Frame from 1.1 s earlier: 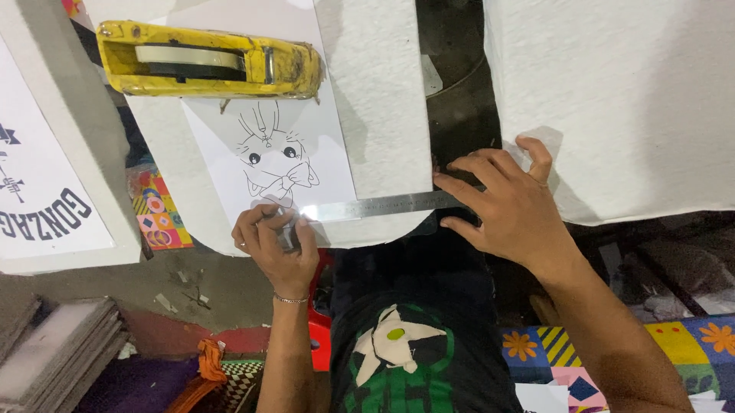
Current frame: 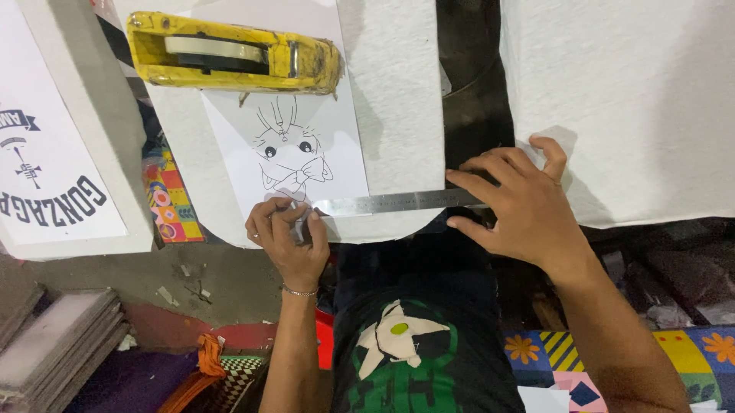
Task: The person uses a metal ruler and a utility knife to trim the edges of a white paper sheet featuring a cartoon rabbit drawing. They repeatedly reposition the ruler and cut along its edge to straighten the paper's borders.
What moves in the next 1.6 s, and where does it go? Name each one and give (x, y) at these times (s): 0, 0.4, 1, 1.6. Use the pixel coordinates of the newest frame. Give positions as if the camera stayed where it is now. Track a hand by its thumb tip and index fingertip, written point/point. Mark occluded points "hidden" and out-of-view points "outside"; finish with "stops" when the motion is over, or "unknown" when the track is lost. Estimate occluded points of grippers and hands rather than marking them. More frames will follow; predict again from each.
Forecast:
metal ruler: (404, 202) (402, 202) (443, 175) (188, 219)
left hand: (311, 209)/(305, 212) (309, 209)/(304, 212) (304, 296)/(316, 261) (133, 264)/(128, 239)
right hand: (451, 213)/(452, 180) (462, 202)/(452, 184) (473, 242)/(476, 235) (201, 260)/(207, 260)

